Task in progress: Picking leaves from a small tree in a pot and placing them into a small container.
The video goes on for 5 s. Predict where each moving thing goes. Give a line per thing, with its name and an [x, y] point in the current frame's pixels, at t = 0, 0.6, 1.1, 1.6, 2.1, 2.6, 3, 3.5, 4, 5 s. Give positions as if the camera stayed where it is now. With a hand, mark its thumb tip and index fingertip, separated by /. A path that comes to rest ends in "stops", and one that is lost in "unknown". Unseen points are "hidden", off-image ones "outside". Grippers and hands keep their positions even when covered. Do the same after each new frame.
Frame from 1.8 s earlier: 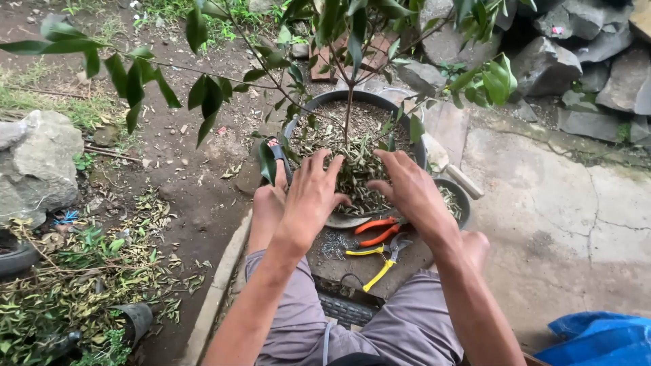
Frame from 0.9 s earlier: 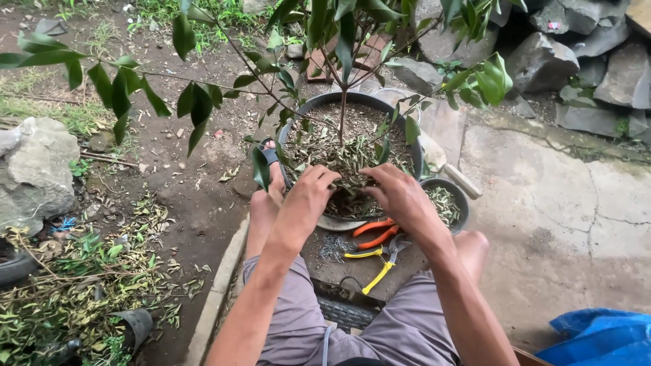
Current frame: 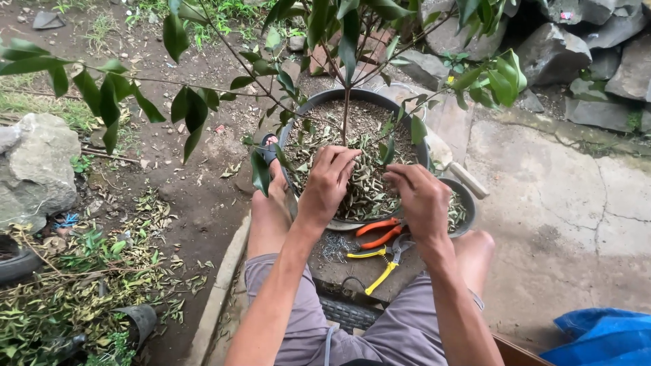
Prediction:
pile of dried leaves: [364, 185] [364, 185] [349, 185] [344, 184] [355, 183] [356, 184] [350, 184] [360, 185] [369, 187] [369, 187]
left hand: [354, 162]/[359, 154] [343, 157]/[344, 158] [335, 160]/[342, 152] [325, 160]/[334, 155] [338, 193]/[344, 172] [327, 187]/[342, 170] [340, 179]/[346, 163] [353, 159]/[365, 154] [351, 162]/[358, 157] [350, 164]/[361, 158]
right hand: [386, 176]/[387, 171] [427, 182]/[420, 169] [362, 161]/[352, 151] [348, 207]/[343, 175] [363, 201]/[365, 169] [367, 182]/[374, 163] [356, 177]/[361, 161] [364, 175]/[363, 164] [372, 171]/[371, 168] [409, 193]/[414, 175]

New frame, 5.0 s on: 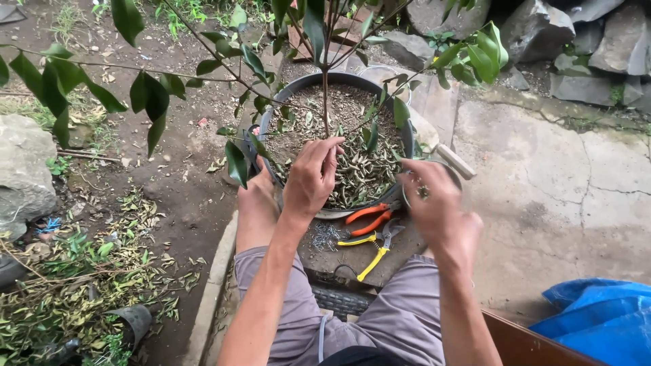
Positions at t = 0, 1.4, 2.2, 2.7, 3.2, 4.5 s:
pile of dried leaves: [358, 173] [338, 173] [332, 171] [349, 175] [349, 175] [337, 179]
left hand: [332, 152]/[344, 145] [339, 148]/[343, 144] [326, 145]/[332, 143] [329, 148]/[334, 144] [344, 158]/[345, 147] [328, 178]/[335, 155]
right hand: [394, 179]/[398, 160] [345, 185]/[338, 177] [344, 183]/[342, 168] [354, 185]/[348, 174] [432, 185]/[429, 175] [351, 178]/[341, 155]

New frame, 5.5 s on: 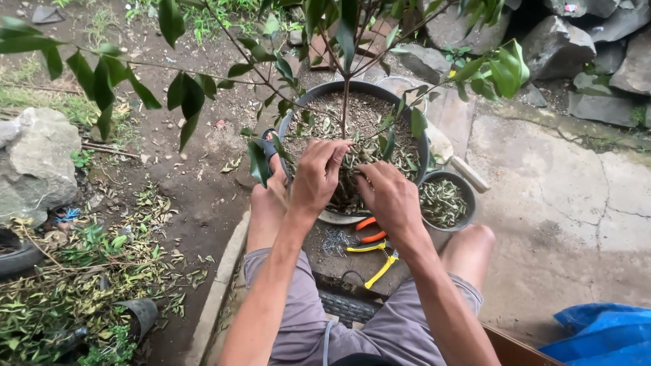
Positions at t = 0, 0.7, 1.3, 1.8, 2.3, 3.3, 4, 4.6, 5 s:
pile of dried leaves: [350, 179] [361, 177] [361, 177] [361, 177] [361, 198] [352, 174] [351, 171] [354, 178] [352, 181]
left hand: [345, 151]/[352, 144] [344, 151]/[348, 150] [344, 151]/[348, 151] [370, 175]/[367, 167] [355, 179]/[361, 164] [345, 151]/[347, 144] [336, 152]/[344, 145] [333, 155]/[344, 144] [327, 160]/[343, 146]
right hand: [358, 180]/[358, 170] [367, 181]/[365, 160] [373, 173]/[373, 167] [446, 206]/[462, 183] [359, 187]/[359, 164] [360, 158]/[355, 150] [362, 156]/[353, 149] [363, 154]/[355, 151] [363, 158]/[356, 156]

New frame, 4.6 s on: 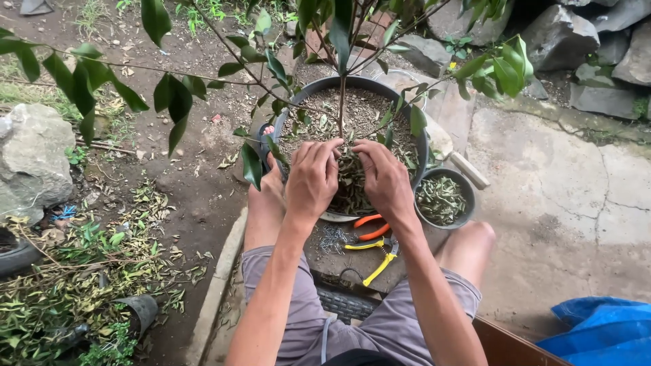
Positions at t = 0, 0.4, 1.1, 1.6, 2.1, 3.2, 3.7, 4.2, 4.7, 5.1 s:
pile of dried leaves: [351, 180] [349, 182] [358, 182] [358, 182] [358, 182] [358, 182] [334, 184] [350, 180] [344, 187] [346, 182]
left hand: [329, 154]/[341, 143] [324, 160]/[340, 145] [324, 161]/[341, 154] [330, 161]/[349, 162] [329, 165]/[343, 166] [319, 153]/[335, 142] [309, 186]/[325, 168] [276, 270]/[322, 254] [326, 212]/[328, 193] [326, 185]/[328, 169]
right hand: [360, 154]/[352, 150] [361, 157]/[353, 155] [370, 148]/[362, 145] [372, 151]/[367, 153] [375, 151]/[372, 143] [450, 207]/[454, 191] [347, 194]/[339, 169] [305, 199]/[297, 183] [361, 200]/[354, 171] [362, 190]/[357, 159]

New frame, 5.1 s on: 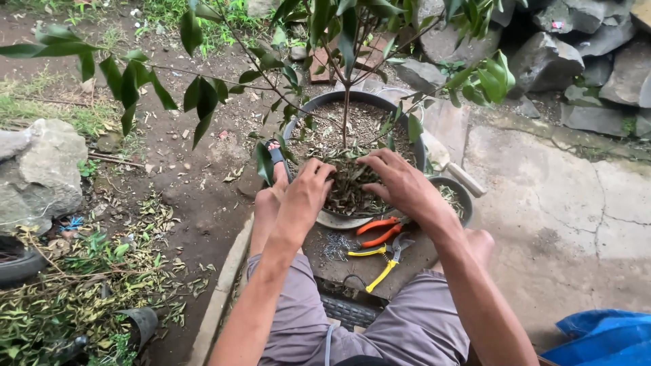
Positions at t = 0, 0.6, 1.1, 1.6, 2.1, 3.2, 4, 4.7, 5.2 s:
pile of dried leaves: [350, 183] [355, 182] [371, 176] [371, 176] [371, 176] [358, 177] [353, 176] [344, 177] [344, 177]
left hand: [332, 187]/[333, 172] [348, 177]/[344, 166] [351, 154]/[351, 158] [344, 152]/[347, 159] [350, 157]/[351, 161] [345, 187]/[350, 163] [346, 181]/[347, 159] [346, 122]/[364, 126] [313, 163]/[329, 157]
right hand: [365, 190]/[361, 162] [364, 196]/[365, 173] [386, 129]/[370, 120] [395, 141]/[396, 142] [439, 186]/[443, 184] [366, 184]/[363, 155] [358, 165]/[361, 153] [363, 157]/[368, 161] [367, 159]/[369, 162]

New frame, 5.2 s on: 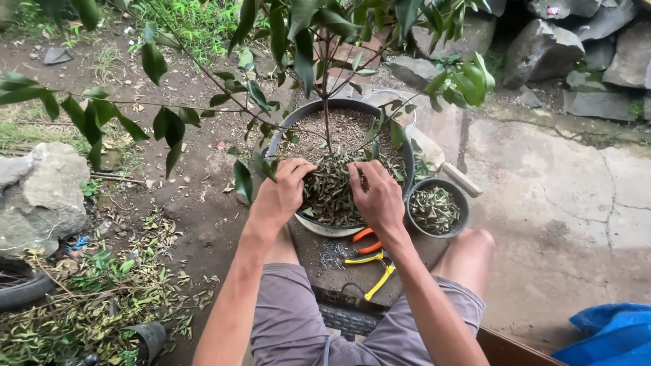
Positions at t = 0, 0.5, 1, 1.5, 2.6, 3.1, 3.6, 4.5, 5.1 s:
pile of dried leaves: [329, 189] [329, 189] [329, 189] [329, 189] [350, 196] [338, 194] [334, 194] [335, 194] [342, 192]
left hand: [298, 176]/[314, 169] [298, 165]/[319, 159] [298, 172]/[311, 156] [298, 184]/[307, 176] [332, 189]/[346, 172] [329, 198]/[321, 181] [323, 195]/[317, 173] [328, 203]/[324, 171] [338, 170]/[335, 164]
right hand: [350, 170]/[353, 171] [351, 170]/[354, 170] [353, 171]/[350, 167] [354, 171]/[351, 166] [371, 177]/[359, 170] [350, 182]/[335, 158] [349, 194]/[346, 171] [345, 194]/[345, 171] [351, 176]/[347, 163]

